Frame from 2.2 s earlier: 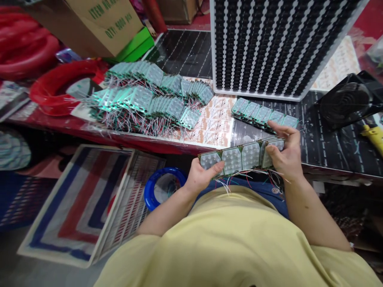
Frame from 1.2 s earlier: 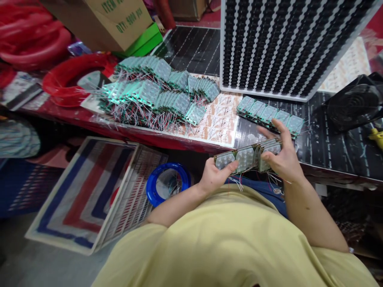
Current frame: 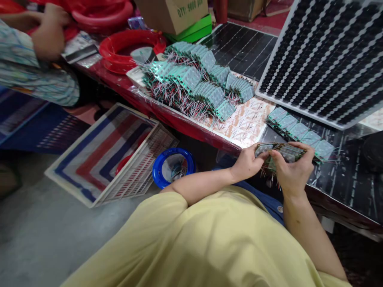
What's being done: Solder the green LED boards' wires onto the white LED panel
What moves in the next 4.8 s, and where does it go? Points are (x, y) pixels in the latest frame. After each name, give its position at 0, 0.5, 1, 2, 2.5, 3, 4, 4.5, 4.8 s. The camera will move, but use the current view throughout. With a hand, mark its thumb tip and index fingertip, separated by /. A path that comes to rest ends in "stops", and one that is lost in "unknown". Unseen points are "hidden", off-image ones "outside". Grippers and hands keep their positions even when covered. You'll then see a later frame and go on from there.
strip of green LED boards: (280, 155) (302, 151) (275, 150) (227, 73) hidden hidden hidden hidden hidden
strip of green LED boards: (300, 134) (300, 134) (300, 134) (300, 134) (296, 132) (300, 138) (290, 160) (277, 159) (270, 153)
left hand: (269, 152)/(270, 150) (258, 129)/(257, 127) (278, 125)/(282, 141) (243, 82)/(234, 67) (277, 107)/(271, 107) (269, 126)/(270, 120) (264, 159)/(272, 141) (258, 149)/(251, 147) (259, 149)/(249, 145)

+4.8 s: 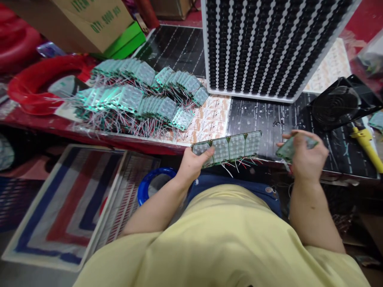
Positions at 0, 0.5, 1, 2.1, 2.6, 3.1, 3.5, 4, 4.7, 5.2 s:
strip of green LED boards: (233, 148) (240, 159) (234, 150) (248, 155) (244, 149) (237, 150) (225, 141) (130, 74) hidden hidden
left hand: (219, 150)/(213, 147) (227, 159)/(222, 158) (226, 151)/(222, 147) (248, 162)/(248, 157) (237, 149)/(239, 141) (235, 136)/(235, 133) (233, 155)/(219, 119) (149, 90)/(125, 59) (175, 84)/(171, 60) (247, 142)/(251, 129)
right hand: (296, 133)/(292, 136) (261, 152)/(264, 139) (280, 147)/(279, 147) (253, 158)/(255, 126) (237, 146)/(251, 137) (240, 145)/(239, 135) (240, 124)/(228, 119) (232, 133)/(233, 129) (253, 138)/(251, 138) (295, 137)/(302, 125)

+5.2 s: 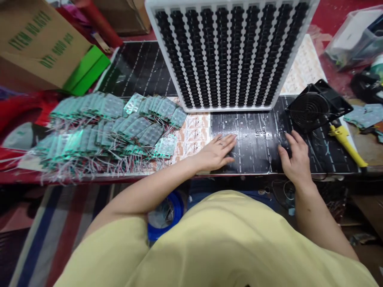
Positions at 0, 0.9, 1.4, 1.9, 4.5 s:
left hand: (233, 160)/(236, 143) (360, 236)/(356, 240) (284, 205)/(276, 194) (276, 196)/(263, 188) unknown
right hand: (278, 149)/(283, 134) outside outside (326, 220)/(320, 211) unknown

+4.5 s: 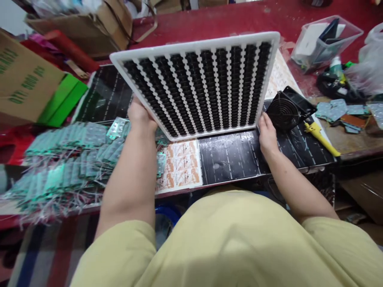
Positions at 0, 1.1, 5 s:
yellow soldering iron: (318, 135) (315, 128) (284, 28)

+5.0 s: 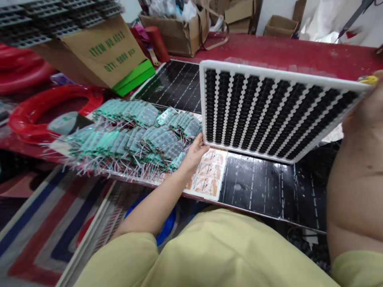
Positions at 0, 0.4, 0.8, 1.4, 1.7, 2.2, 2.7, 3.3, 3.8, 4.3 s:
white LED panel with black cells: (266, 112) (280, 116) (280, 114) (275, 116) (275, 115) (277, 113) (277, 116) (278, 119) (276, 118) (281, 116)
yellow soldering iron: (369, 81) outside outside (336, 66) (330, 66) (329, 63) outside outside outside outside
left hand: (212, 146)/(207, 130) (219, 147)/(214, 133) (219, 150)/(214, 129) (223, 148)/(218, 127) (223, 149)/(214, 127) (222, 148)/(220, 129) (270, 102)/(270, 99) (264, 104)/(267, 103) (266, 103)/(267, 103) (237, 100)/(241, 82)
right hand: outside/(370, 66) outside (375, 78)/outside (274, 99)/(302, 73) (276, 97)/(299, 72) (279, 99)/(299, 74) (348, 88)/outside (344, 91)/(380, 68) (344, 89)/(377, 70) outside

